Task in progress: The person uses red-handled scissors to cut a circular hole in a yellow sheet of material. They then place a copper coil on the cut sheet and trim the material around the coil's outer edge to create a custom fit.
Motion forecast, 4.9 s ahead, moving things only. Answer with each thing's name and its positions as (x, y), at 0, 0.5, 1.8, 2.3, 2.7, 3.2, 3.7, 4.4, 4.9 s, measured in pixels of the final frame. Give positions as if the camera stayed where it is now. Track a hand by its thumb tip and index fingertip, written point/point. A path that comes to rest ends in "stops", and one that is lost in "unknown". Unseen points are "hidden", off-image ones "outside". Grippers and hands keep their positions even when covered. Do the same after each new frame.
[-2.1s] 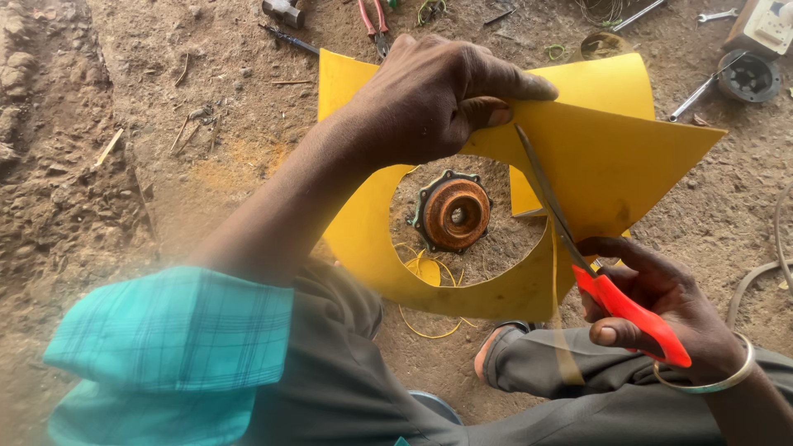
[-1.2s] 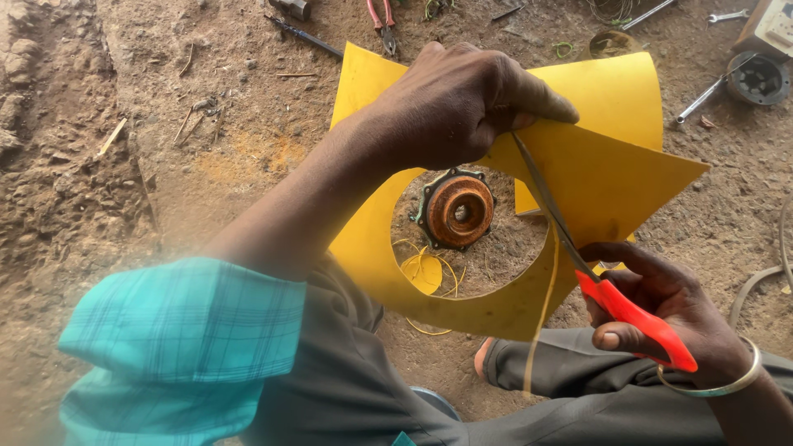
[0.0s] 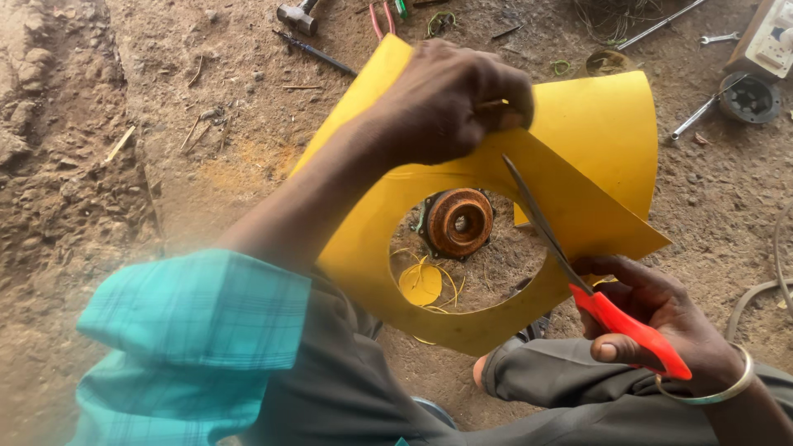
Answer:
red-handled scissors: (585, 289) (589, 278) (572, 296) (569, 299) (570, 277) (608, 239) (647, 236) (619, 265) (614, 266)
yellow sheet with circular hole: (477, 171) (467, 163) (460, 178) (461, 184) (474, 170) (527, 101) (553, 38) (532, 24) (520, 33)
left hand: (511, 116)/(516, 122) (509, 100)/(513, 103) (478, 123)/(495, 139) (488, 133)/(502, 151) (533, 93)/(538, 51) (404, 124)/(342, 135) (400, 132)/(379, 95) (381, 46)/outside (374, 40)/outside
right hand: (598, 349)/(572, 266) (626, 344)/(584, 259) (586, 356)/(568, 273) (578, 355)/(567, 283) (580, 336)/(565, 255) (605, 290)/(599, 219) (665, 297)/(628, 222) (636, 331)/(612, 235) (626, 334)/(603, 242)

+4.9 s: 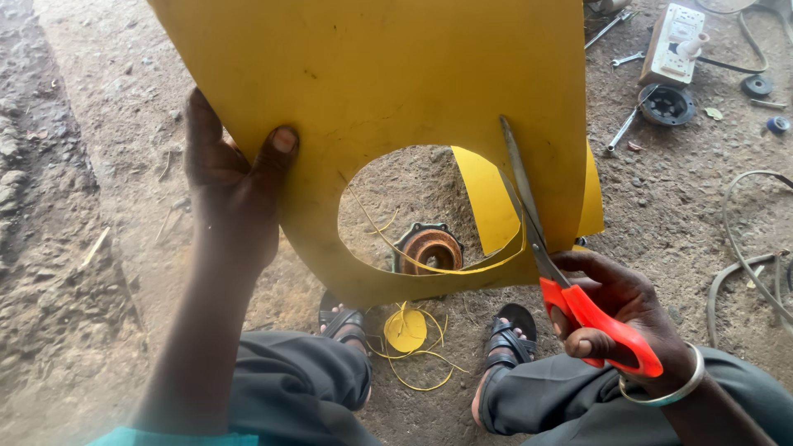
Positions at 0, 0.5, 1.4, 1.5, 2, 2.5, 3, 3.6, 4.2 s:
red-handled scissors: (558, 281) (551, 292) (550, 293) (550, 293) (546, 298) (540, 301) (541, 301) (543, 303) (527, 290)
yellow sheet with circular hole: (415, 99) (416, 104) (425, 124) (424, 127) (429, 135) (462, 149) (461, 151) (455, 160) (466, 170)
left hand: (287, 128)/(249, 89) (288, 126)/(251, 84) (311, 140)/(283, 93) (311, 140)/(281, 89) (309, 139)/(287, 93) (352, 155)/(342, 92) (354, 154)/(345, 99) (357, 154)/(347, 93) (387, 164)/(386, 103)
right hand: (577, 346)/(547, 259) (570, 361)/(544, 274) (570, 357)/(541, 275) (569, 359)/(541, 274) (569, 365)/(539, 283) (572, 372)/(532, 283) (565, 369)/(533, 283) (570, 368)/(539, 291) (552, 359)/(526, 267)

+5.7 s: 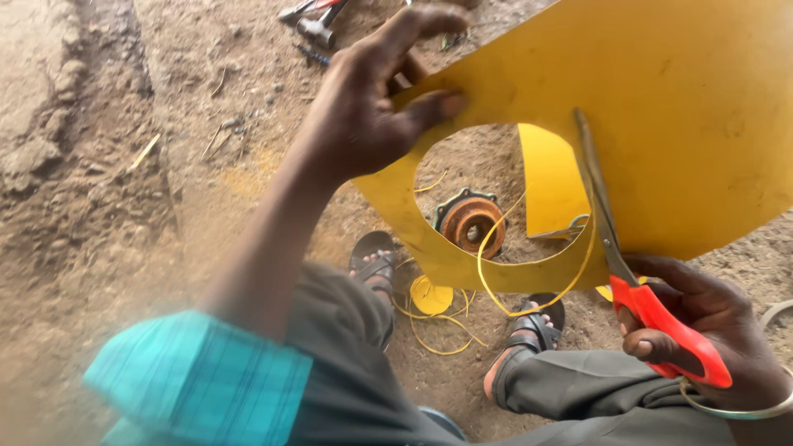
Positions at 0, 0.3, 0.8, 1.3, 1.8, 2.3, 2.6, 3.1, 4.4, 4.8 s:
red-handled scissors: (622, 275) (617, 279) (615, 280) (611, 282) (608, 295) (611, 295) (607, 295) (604, 294) (608, 283) (608, 281)
yellow sheet with circular hole: (613, 155) (618, 157) (612, 159) (590, 157) (580, 167) (578, 182) (570, 183) (554, 182) (529, 127) (528, 106)
left hand: (466, 102)/(470, 16) (449, 94)/(478, 48) (452, 96)/(486, 38) (444, 96)/(481, 48) (441, 103)/(482, 60) (487, 130)/(530, 95) (491, 129)/(533, 96) (492, 134)/(534, 102) (417, 19)/outside (415, 41)/outside
right hand: (633, 346)/(621, 262) (641, 356)/(610, 262) (633, 350)/(607, 264) (630, 358)/(605, 265) (618, 376)/(594, 275) (619, 369)/(602, 272) (617, 371)/(601, 272) (611, 363)/(596, 275) (618, 347)/(604, 262) (624, 349)/(604, 260)

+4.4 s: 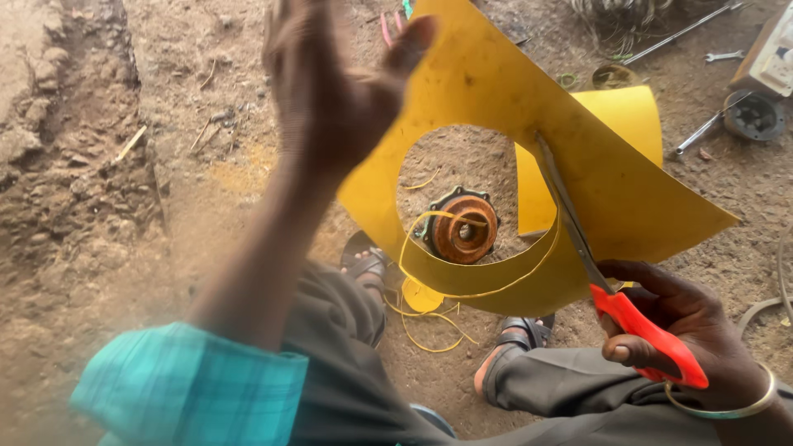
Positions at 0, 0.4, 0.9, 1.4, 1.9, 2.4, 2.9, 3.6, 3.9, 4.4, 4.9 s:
red-handled scissors: (602, 286) (602, 284) (602, 283) (601, 282) (596, 289) (601, 288) (593, 292) (585, 290) (584, 293) (579, 297) (576, 298)
yellow sheet with circular hole: (527, 130) (527, 109) (525, 117) (520, 113) (498, 113) (508, 137) (499, 141) (494, 167) (483, 166) (480, 167) (491, 185)
left hand: (420, 21)/outside (416, 43)/outside (435, 41)/outside (435, 36)/outside (433, 36)/outside (470, 70)/(484, 1) (469, 70)/(492, 4) (496, 106)/(526, 44) (497, 109)/(529, 49) (502, 121)/(538, 62) (519, 141)/(560, 92)
right hand: (612, 349)/(598, 265) (618, 351)/(598, 263) (615, 353)/(591, 259) (612, 349)/(593, 261) (604, 357)/(595, 271) (626, 366)/(594, 262) (608, 366)/(589, 271) (605, 364)/(582, 273) (597, 368)/(579, 273) (593, 370)/(574, 281) (589, 367)/(570, 279)

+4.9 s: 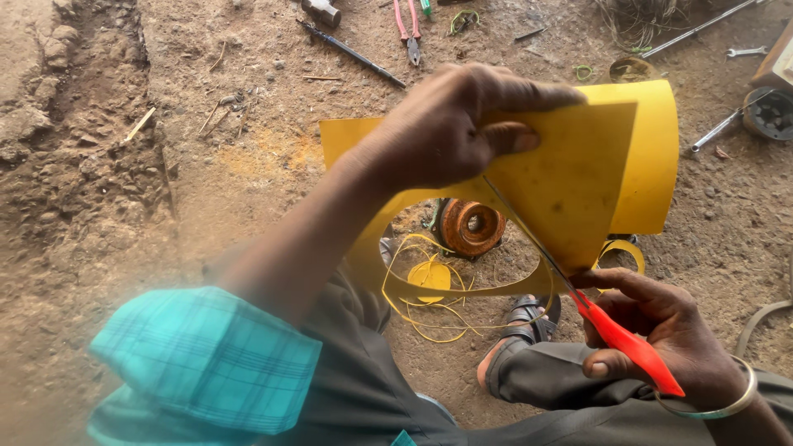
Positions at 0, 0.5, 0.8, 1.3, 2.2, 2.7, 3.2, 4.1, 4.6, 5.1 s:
red-handled scissors: (580, 300) (580, 303) (580, 302) (582, 297) (625, 275) (621, 282) (615, 287) (618, 281) (613, 285) (611, 295)
yellow sheet with circular hole: (502, 183) (501, 190) (500, 190) (511, 182) (599, 88) (587, 95) (572, 93) (580, 116) (568, 124) (556, 132)
left hand: (533, 138)/(581, 88) (535, 154)/(584, 106) (533, 155)/(581, 111) (534, 139)/(571, 79) (450, 55)/outside (453, 53)/outside (449, 50)/outside (487, 77)/outside (485, 68)/outside (493, 77)/outside
right hand: (592, 369)/(574, 280) (593, 376)/(574, 286) (596, 375)/(575, 285) (596, 368)/(579, 281) (639, 351)/(621, 248) (633, 359)/(617, 258) (617, 368)/(614, 269) (630, 362)/(617, 249) (624, 366)/(619, 260) (612, 374)/(607, 271)

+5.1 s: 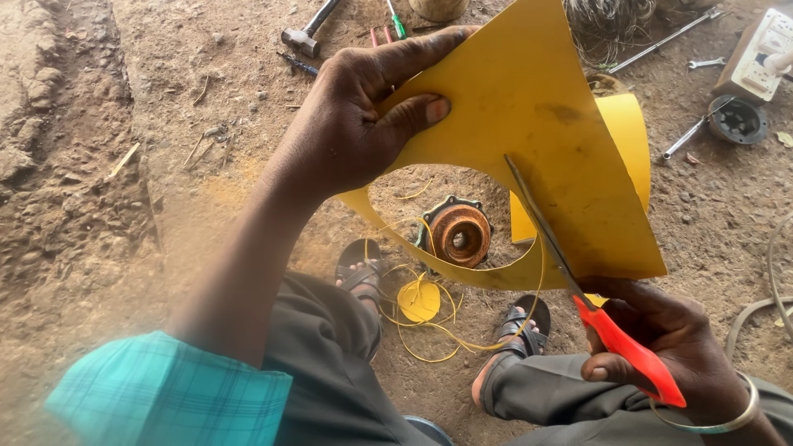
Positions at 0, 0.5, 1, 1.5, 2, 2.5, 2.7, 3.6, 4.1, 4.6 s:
yellow sheet with circular hole: (511, 151) (518, 172) (509, 178) (504, 188) (492, 193) (517, 176) (522, 181) (499, 176) (480, 191) (475, 191)
left hand: (449, 104)/(461, 32) (464, 132)/(489, 68) (467, 131)/(495, 67) (481, 147)/(514, 96) (482, 149)/(525, 100) (454, 132)/(466, 93) (473, 132)/(489, 111) (482, 131)/(501, 108) (505, 157)/(526, 141) (505, 158)/(528, 142)
right hand: (590, 377)/(579, 277) (590, 376)/(568, 282) (591, 372)/(575, 284) (587, 374)/(569, 284) (593, 378)/(572, 288) (605, 366)/(588, 288) (604, 367)/(582, 284) (602, 369)/(581, 284) (586, 368)/(563, 279) (578, 366)/(560, 274)

